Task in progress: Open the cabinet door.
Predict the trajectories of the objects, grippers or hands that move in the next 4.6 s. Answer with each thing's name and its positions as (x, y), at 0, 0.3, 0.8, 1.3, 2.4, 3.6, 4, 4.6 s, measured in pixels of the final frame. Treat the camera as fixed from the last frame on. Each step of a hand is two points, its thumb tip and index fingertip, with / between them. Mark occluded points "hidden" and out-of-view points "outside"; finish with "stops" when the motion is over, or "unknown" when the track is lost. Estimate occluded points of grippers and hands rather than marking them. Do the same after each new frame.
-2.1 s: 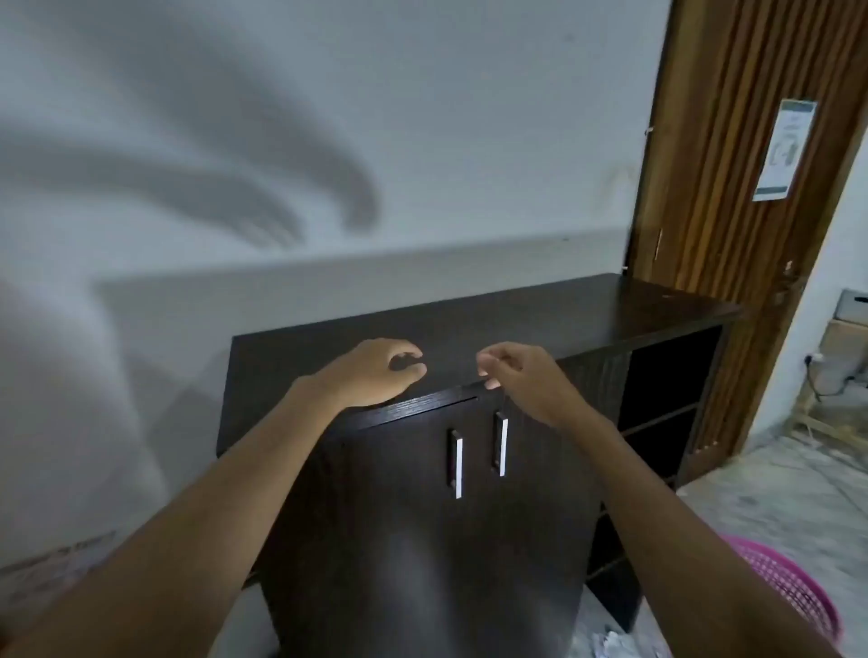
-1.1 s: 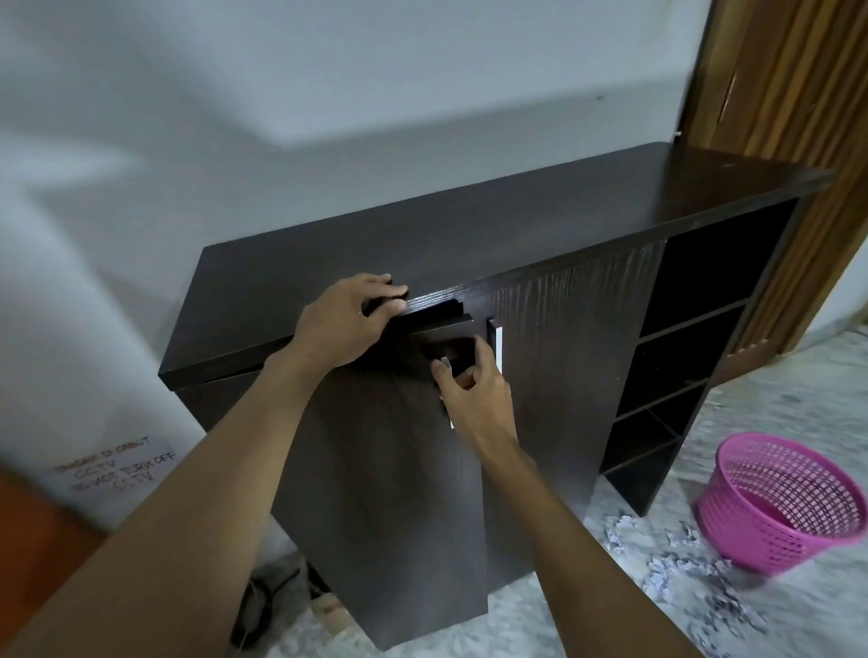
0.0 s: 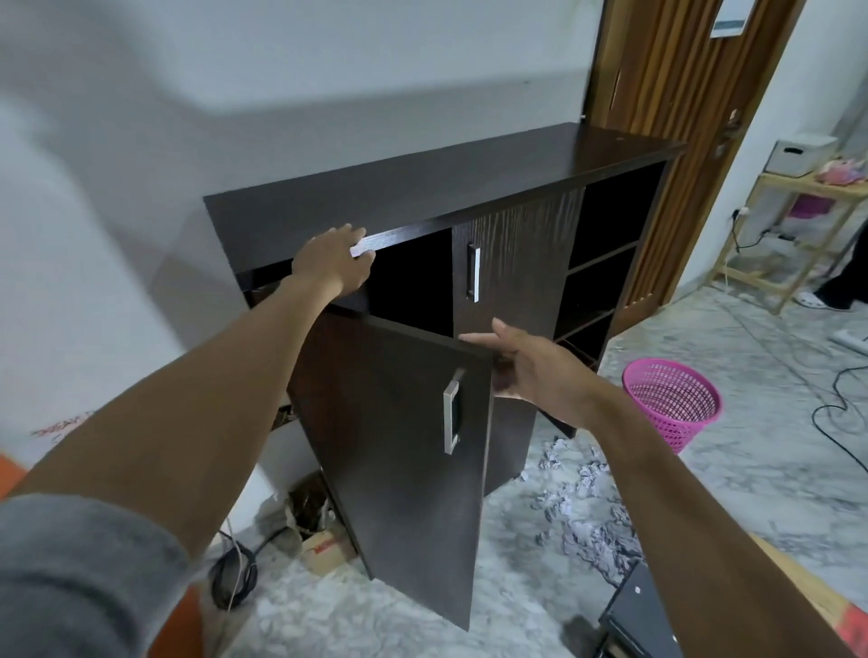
dark cabinet door with silver handle: (396, 454) (372, 487) (348, 505) (342, 468) hidden hidden hidden hidden
dark cabinet door with silver handle: (515, 305) (515, 305) (515, 305) (507, 346) (521, 349) (581, 371) (602, 365) (602, 367)
left hand: (368, 246)/(360, 234) (324, 266)/(314, 247) (330, 272)/(319, 240) (414, 231)/(408, 212) (446, 213)/(442, 203) (482, 211)/(473, 202) (509, 215)/(497, 193) (511, 221)/(495, 196)
right hand: (493, 325)/(459, 344) (385, 379)/(365, 364) (327, 396)/(314, 362) (477, 266)/(484, 254) (477, 255)/(499, 223) (660, 256)/(656, 236) (651, 258)/(698, 222) (677, 265)/(708, 228)

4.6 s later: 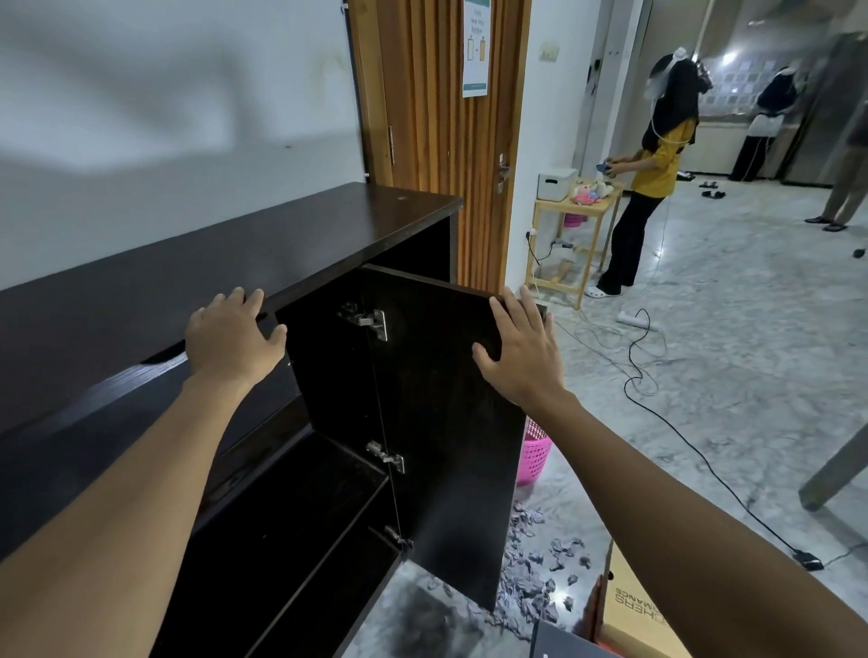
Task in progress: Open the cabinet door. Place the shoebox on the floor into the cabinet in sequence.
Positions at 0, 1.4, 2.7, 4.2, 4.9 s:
dark cabinet door with silver handle: (452, 431) (437, 487) stops
navy Onitsuka Tiger shoebox: (567, 644) outside outside outside outside
left hand: (279, 328)/(252, 298) outside/(561, 643) outside outside outside
right hand: (477, 344)/(495, 298) outside outside (334, 652)/(348, 622) (323, 649)/(340, 617)

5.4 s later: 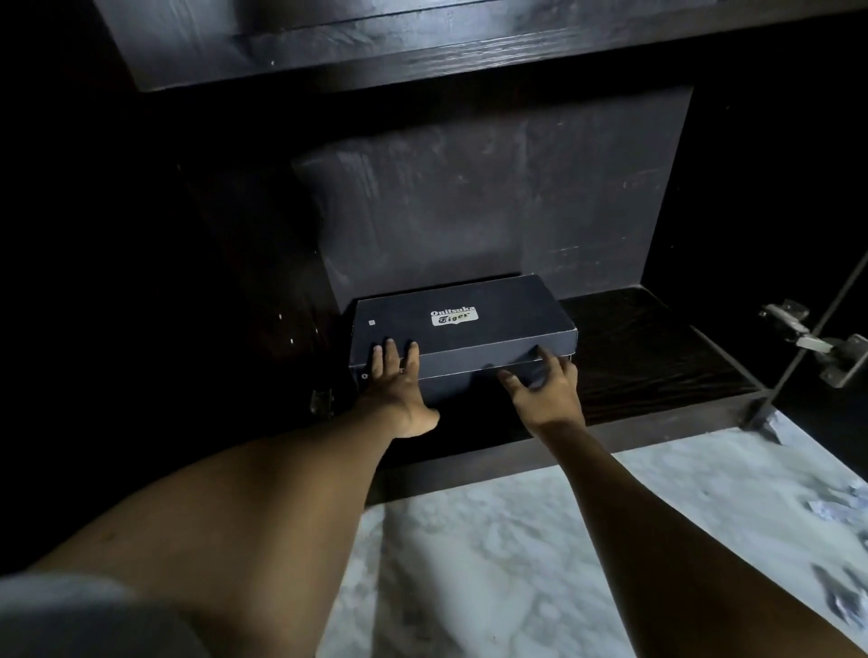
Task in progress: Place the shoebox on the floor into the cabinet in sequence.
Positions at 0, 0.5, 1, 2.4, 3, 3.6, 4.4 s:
navy Onitsuka Tiger shoebox: (458, 335) (444, 321) (434, 320) hidden hidden (477, 353) (477, 353)
left hand: (432, 411)/(409, 338) (416, 386)/(400, 323) (495, 359)/(488, 308) unknown
right hand: (498, 373)/(533, 347) (482, 351)/(500, 335) (575, 336)/(595, 316) unknown

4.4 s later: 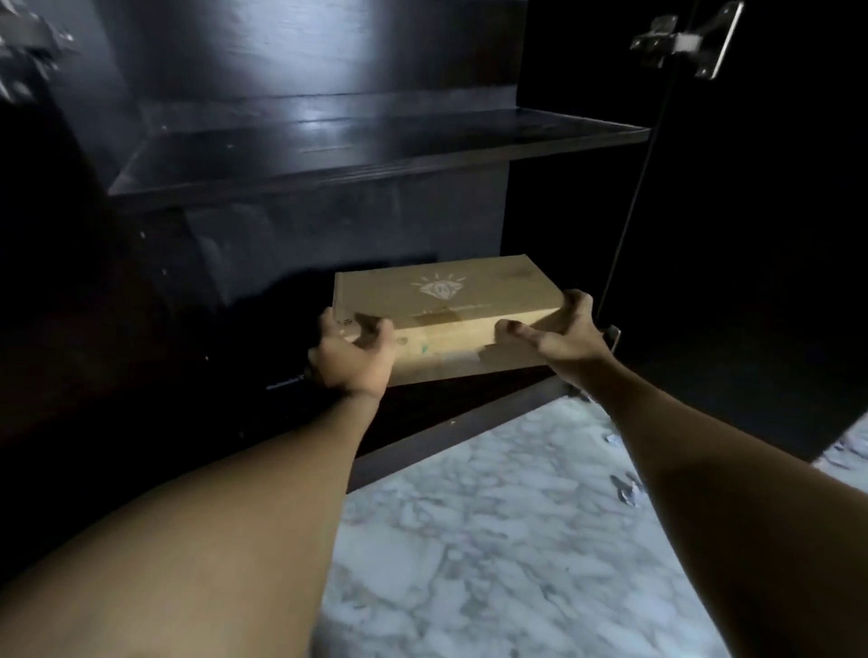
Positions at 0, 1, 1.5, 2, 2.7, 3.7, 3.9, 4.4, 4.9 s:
tan shoebox with diamond logo: (445, 315) (347, 311) (333, 297) (329, 298) (360, 317) stops
black Foamies shoebox: hidden hidden hidden hidden hidden outside outside outside (771, 586)
left hand: (377, 316)/(334, 305) (349, 371)/(317, 321) (338, 349)/(301, 302) (401, 323)/(391, 312) outside/(852, 531) outside outside/(710, 642) (689, 655)/(672, 632) (549, 443)/(512, 419)
right hand: (507, 322)/(555, 293) (393, 335)/(443, 300) (381, 337)/(395, 304) (428, 314)/(445, 294) outside outside outside outside (747, 567)/(817, 523)

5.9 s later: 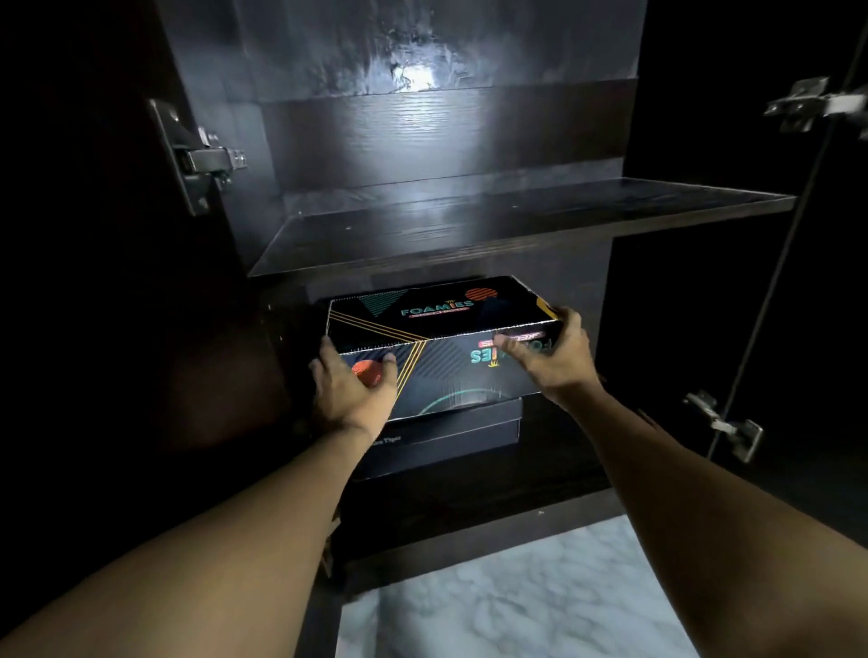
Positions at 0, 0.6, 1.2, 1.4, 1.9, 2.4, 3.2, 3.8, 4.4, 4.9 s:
black Foamies shoebox: (437, 346) (415, 329) (407, 332) (399, 332) stops
left hand: (389, 352)/(326, 337) (417, 377)/(377, 313) (431, 358)/(387, 320) (496, 341)/(466, 315) outside unknown
right hand: (492, 340)/(543, 312) (473, 336)/(512, 308) (507, 320)/(530, 302) (555, 327)/(576, 308) outside unknown

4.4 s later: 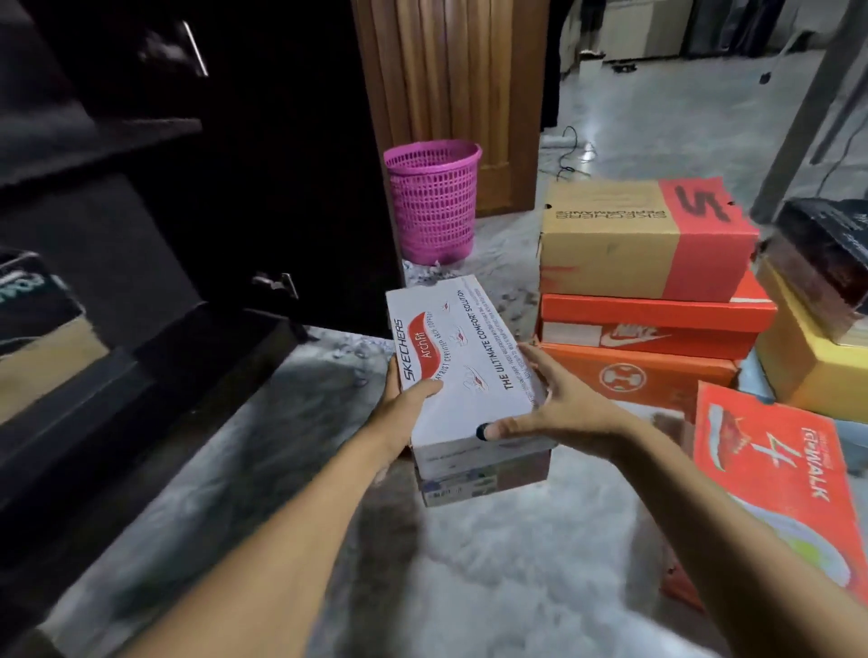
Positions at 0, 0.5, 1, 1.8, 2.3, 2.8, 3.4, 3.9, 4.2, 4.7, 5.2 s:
white Skechers Arch Fit shoebox: (465, 380) (247, 312) (208, 291) (216, 295) (197, 294) (188, 291) (177, 295) (177, 295) hidden hidden hidden
red GoWalk 4 shoebox: (773, 488) (773, 488) (773, 488) (773, 488) (773, 488) (773, 488) (773, 488) (773, 488) (773, 488) (753, 494) (703, 517)
left hand: (438, 386)/(431, 357) (239, 307)/(243, 310) (206, 291)/(218, 315) (250, 320)/(223, 319) (214, 321)/(206, 320) (214, 313)/(214, 312) (308, 277)/(311, 276) (537, 268)/(541, 273) (666, 394)/(663, 393) (702, 507)/(697, 489) (641, 516)/(637, 527)
right hand: (493, 436)/(509, 347) (286, 343)/(292, 294) (239, 297)/(244, 276) (267, 306)/(276, 282) (245, 329)/(258, 307) (253, 320)/(253, 308) (337, 276)/(344, 258) (574, 295)/(585, 280) (717, 429)/(730, 421) (770, 537)/(832, 543) (713, 583)/(756, 557)

